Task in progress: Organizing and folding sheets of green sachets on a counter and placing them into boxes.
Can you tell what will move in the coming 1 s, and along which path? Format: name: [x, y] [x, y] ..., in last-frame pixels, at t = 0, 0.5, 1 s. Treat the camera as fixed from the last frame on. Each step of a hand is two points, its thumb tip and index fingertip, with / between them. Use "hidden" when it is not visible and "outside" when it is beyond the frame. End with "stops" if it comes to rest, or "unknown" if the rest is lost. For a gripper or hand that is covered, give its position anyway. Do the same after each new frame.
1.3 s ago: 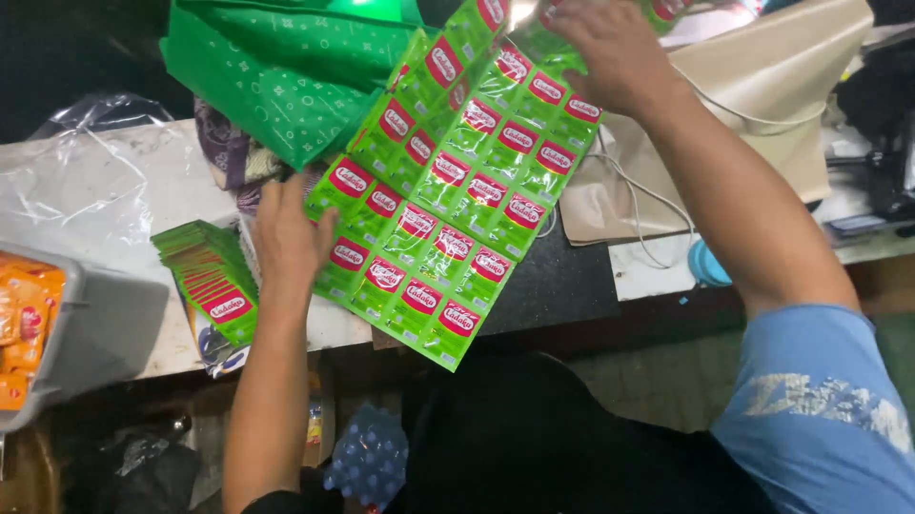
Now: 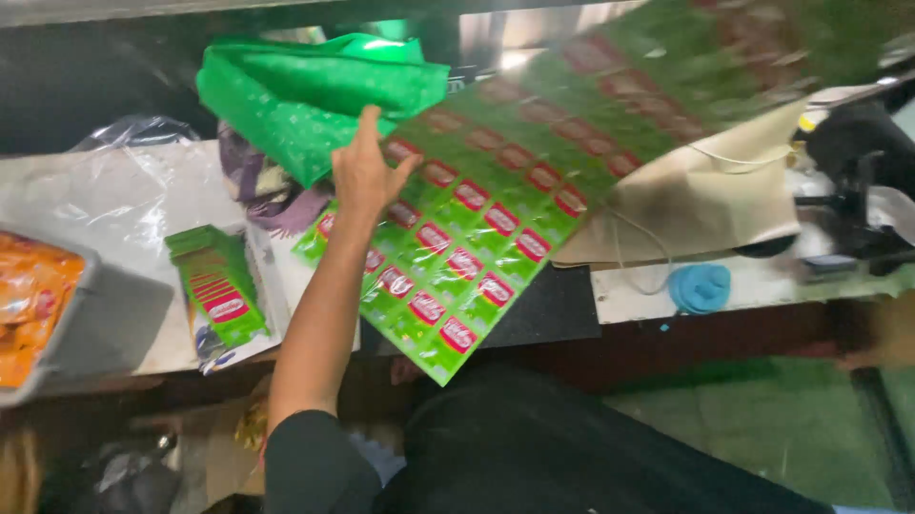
large sheet of green sachets: [536, 178] [542, 209] [551, 252]
narrow strip of green sachets: hidden [423, 256] [416, 287]
left hand: [417, 160]/[376, 118] [395, 119]/[393, 144] [437, 178]/[446, 185]

